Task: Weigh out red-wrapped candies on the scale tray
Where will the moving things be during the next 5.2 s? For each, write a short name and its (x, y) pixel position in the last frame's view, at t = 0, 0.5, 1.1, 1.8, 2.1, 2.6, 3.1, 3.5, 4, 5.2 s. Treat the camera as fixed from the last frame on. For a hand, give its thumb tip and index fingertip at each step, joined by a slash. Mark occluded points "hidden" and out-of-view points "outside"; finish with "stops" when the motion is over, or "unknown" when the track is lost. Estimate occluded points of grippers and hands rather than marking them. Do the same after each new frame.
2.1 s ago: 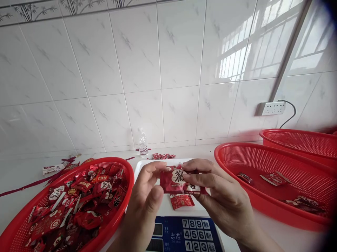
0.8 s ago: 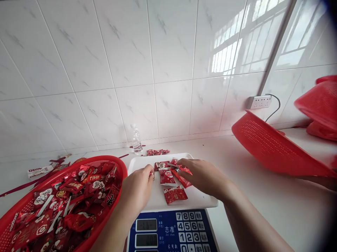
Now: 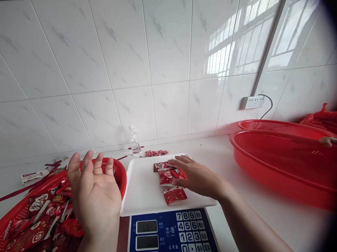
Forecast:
pair of bright red candy packets: (177, 185) (172, 183) (175, 168) hidden hidden hidden hidden hidden hidden hidden
left hand: (91, 159)/(79, 153) (88, 169)/(81, 158) (62, 187)/(54, 172) (53, 193)/(49, 173) (53, 192)/(53, 173) (58, 197)/(61, 178) (133, 223)/(142, 203) (113, 211)/(123, 207) (111, 222)/(108, 197) (146, 178)/(147, 167)
right hand: (172, 181)/(167, 164) (167, 185)/(164, 167) (174, 172)/(170, 165) (228, 150)/(231, 146) (163, 174)/(164, 160) (159, 181)/(154, 178) (226, 152)/(225, 148) (176, 190)/(173, 173) (180, 219)/(172, 212) (188, 198)/(181, 197)

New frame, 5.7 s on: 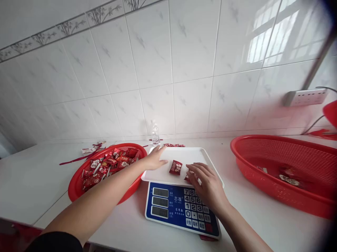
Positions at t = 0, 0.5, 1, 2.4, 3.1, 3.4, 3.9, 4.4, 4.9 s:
pair of dark red wrapped candies: (176, 167) (176, 167) (176, 167) (176, 167) (176, 167) (176, 167) (176, 167) (185, 169) (180, 170)
red and pink wrapped candy: hidden hidden hidden (122, 155) (177, 152) (202, 160) (202, 160) (202, 160) (198, 162)
red candy with a black character label: hidden hidden hidden (119, 156) (169, 152) (179, 156) stops
left hand: (167, 161)/(167, 147) (125, 189)/(129, 175) (127, 182)/(132, 174) (131, 158)/(130, 152) (172, 153)/(171, 146) (181, 154)/(180, 147) (169, 155)/(166, 147) (194, 168)/(187, 153) (201, 166)/(197, 163)
right hand: (190, 172)/(185, 167) (185, 178)/(181, 172) (186, 177)/(181, 172) (188, 176)/(182, 172) (193, 171)/(188, 168) (195, 169)/(190, 167) (199, 168)/(194, 165) (203, 164)/(199, 163) (205, 164)/(200, 161)

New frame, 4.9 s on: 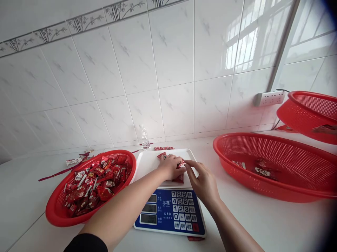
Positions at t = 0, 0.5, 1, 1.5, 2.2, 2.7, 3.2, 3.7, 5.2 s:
red and pink wrapped candy: (181, 165) (174, 161) stops
red candy with a white pattern: hidden hidden hidden hidden (117, 185) (135, 161) (171, 170) (168, 176) (168, 176)
left hand: (186, 168)/(183, 165) (180, 175)/(176, 163) (120, 184)/(120, 184) (112, 199)/(118, 194) (112, 193)/(118, 189) (135, 158)/(134, 154) (182, 176)/(177, 159) (151, 165)/(152, 158) (131, 187)/(139, 182)
right hand: (187, 165)/(183, 163) (186, 166)/(181, 164) (182, 169)/(180, 167) (180, 171)/(178, 169) (180, 172)/(178, 169) (181, 171)/(177, 169) (182, 170)/(178, 168) (182, 170)/(177, 168) (156, 176)/(153, 170)

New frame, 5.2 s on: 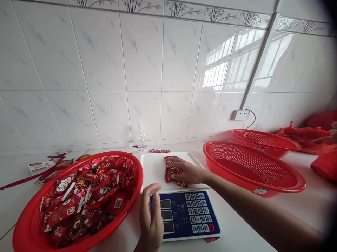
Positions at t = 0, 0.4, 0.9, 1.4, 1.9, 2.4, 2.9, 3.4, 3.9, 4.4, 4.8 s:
dark red wrapped candy: (192, 177) (192, 177) (193, 174) (201, 169) hidden hidden hidden hidden hidden hidden hidden
pair of dark red wrapped candies: (170, 175) (170, 175) (170, 175) (170, 175) (170, 175) (170, 175) (170, 175) (170, 175) (170, 175) (172, 173) (180, 168)
left hand: (155, 193)/(159, 186) (155, 190)/(159, 187) (157, 190)/(159, 187) (158, 190)/(159, 188) (158, 191)/(161, 190) (159, 193)/(163, 190) (161, 193)/(165, 191) (159, 192)/(162, 190) (161, 192)/(165, 191) (160, 191)/(163, 190) (162, 192)/(166, 191)
right hand: (172, 178)/(166, 172) (175, 170)/(170, 162) (190, 181)/(180, 168) (198, 166)/(191, 160) (222, 149)/(216, 145) (181, 176)/(178, 167) (222, 149)/(216, 143) (180, 172)/(174, 163) (211, 149)/(206, 147) (170, 177)/(172, 169) (183, 169)/(181, 167)

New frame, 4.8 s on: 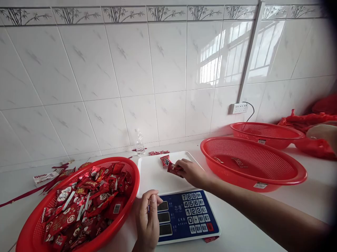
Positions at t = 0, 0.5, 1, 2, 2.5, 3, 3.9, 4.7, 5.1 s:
left hand: (153, 196)/(159, 194) (154, 196)/(159, 194) (151, 196)/(157, 194) (160, 205)/(166, 204) (121, 213)/(126, 208) (122, 221)/(122, 204) (122, 218)/(127, 212) (119, 222)/(127, 215) (119, 213)/(121, 207)
right hand: (178, 170)/(176, 169) (212, 151)/(210, 146) unknown

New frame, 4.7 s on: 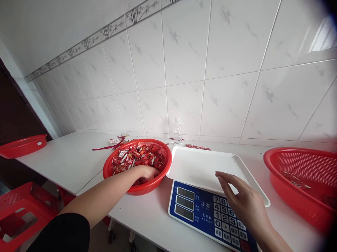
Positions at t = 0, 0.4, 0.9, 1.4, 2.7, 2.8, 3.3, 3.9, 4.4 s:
large bright red candy packet: hidden (154, 170) (181, 155) (212, 169) (206, 168) stops
left hand: (151, 185)/(157, 184) (152, 179)/(154, 176) (188, 154)/(185, 151) (221, 181)/(212, 161) (146, 168)/(142, 163) (143, 170)/(139, 162) (148, 166)/(144, 167) (141, 173)/(146, 159) (142, 175)/(146, 160)
right hand: (220, 177)/(216, 175) (221, 178)/(216, 176) (224, 177)/(217, 174) (229, 174)/(221, 170) (218, 179)/(214, 175) stops

